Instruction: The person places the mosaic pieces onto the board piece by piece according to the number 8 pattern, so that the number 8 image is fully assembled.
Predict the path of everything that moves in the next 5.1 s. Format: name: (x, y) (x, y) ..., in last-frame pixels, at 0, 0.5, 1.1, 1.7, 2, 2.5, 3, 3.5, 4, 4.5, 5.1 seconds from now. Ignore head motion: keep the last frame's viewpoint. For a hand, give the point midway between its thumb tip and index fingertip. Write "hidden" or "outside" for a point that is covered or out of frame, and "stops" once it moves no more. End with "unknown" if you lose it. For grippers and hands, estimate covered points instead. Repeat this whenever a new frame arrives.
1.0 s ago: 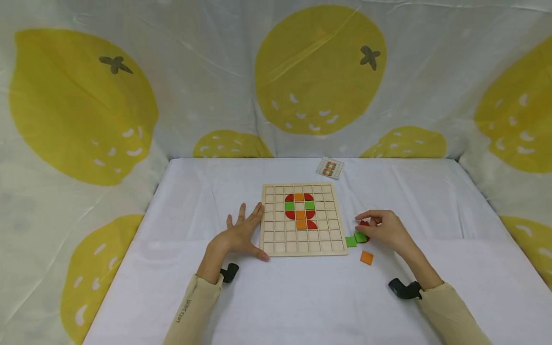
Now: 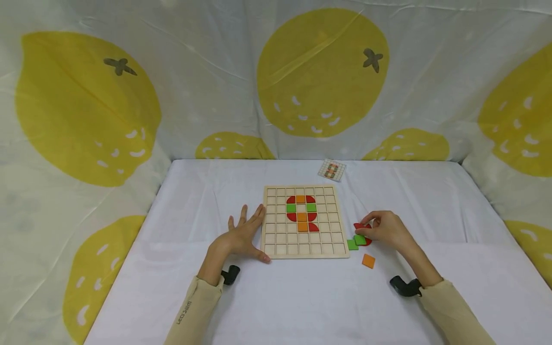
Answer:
red quarter-circle tile: (359, 225) (356, 226) (356, 225) (340, 221) (333, 223) (309, 226) (295, 228) stops
right hand: (352, 229) (352, 226) (351, 225) (335, 223) (327, 225) (305, 228) (289, 230) (287, 231) (286, 230) (286, 228) (309, 228)

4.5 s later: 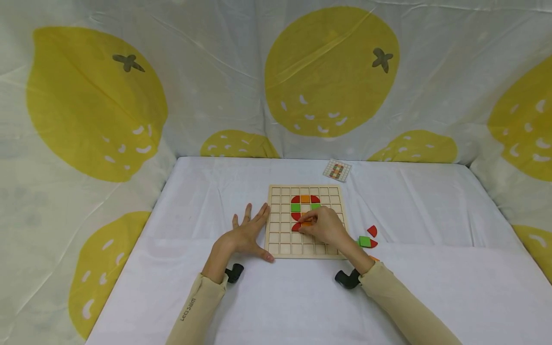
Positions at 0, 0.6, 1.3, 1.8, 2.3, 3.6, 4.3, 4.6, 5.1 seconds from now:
green square tile: (365, 241) hidden hidden (365, 241) (361, 238) (329, 235) (322, 237) stops
right hand: (291, 228) (314, 228) (355, 236) (358, 243) (357, 242) (324, 238) (317, 239) (314, 239) (326, 235)

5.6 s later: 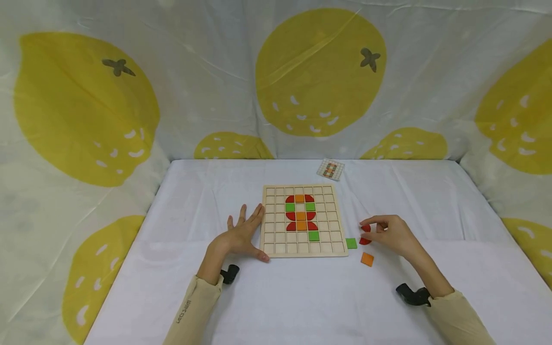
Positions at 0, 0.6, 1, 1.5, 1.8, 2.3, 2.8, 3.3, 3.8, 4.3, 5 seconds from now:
red quarter-circle tile: (366, 227) (365, 227) (367, 226) (365, 229) (365, 230) (346, 237) (320, 245) (317, 246) stops
right hand: (353, 231) (359, 229) (360, 228) (360, 232) (360, 232) (339, 239) (313, 248) (309, 248) (308, 248) (306, 249) (334, 241)

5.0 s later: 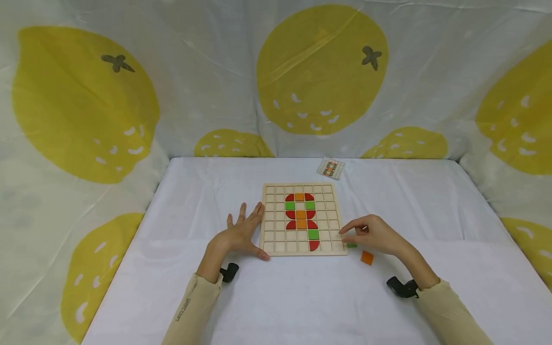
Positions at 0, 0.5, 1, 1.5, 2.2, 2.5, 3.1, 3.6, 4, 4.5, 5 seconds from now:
green square tile: (351, 244) (351, 244) (351, 244) (351, 244) (351, 244) (351, 244) (351, 240) (348, 231) (323, 227) (298, 234) (294, 234)
right hand: (334, 240) (357, 242) (358, 241) (356, 241) (357, 242) (352, 243) (348, 243) (343, 234) (316, 228) (292, 235) (289, 237)

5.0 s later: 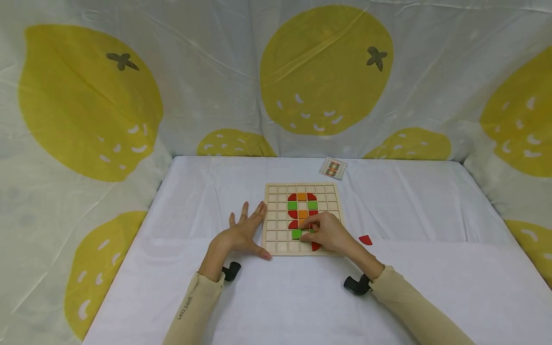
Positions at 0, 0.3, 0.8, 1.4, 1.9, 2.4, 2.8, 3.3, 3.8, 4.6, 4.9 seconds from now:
red quarter-circle tile: (366, 240) (366, 240) (366, 240) (366, 240) (366, 240) (366, 240) (366, 240) (366, 240) (365, 239) (317, 243) (299, 246)
right hand: (291, 237) (291, 237) (288, 236) (288, 237) (308, 232) (342, 234) (357, 239) (361, 242) (360, 242) (311, 246) (294, 250)

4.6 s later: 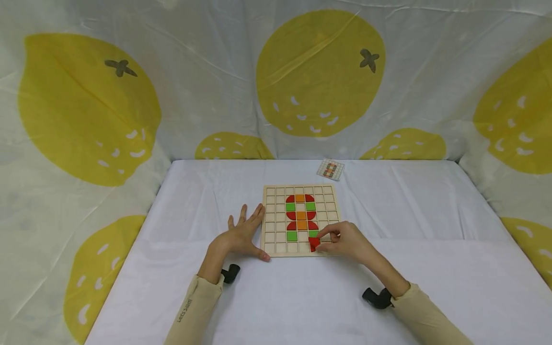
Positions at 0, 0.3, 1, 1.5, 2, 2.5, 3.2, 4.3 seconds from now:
red quarter-circle tile: (315, 242) (297, 246) (295, 247) stops
right hand: (309, 246) (292, 250) (291, 250) (288, 251) (287, 249) (292, 247) (350, 240) (362, 256)

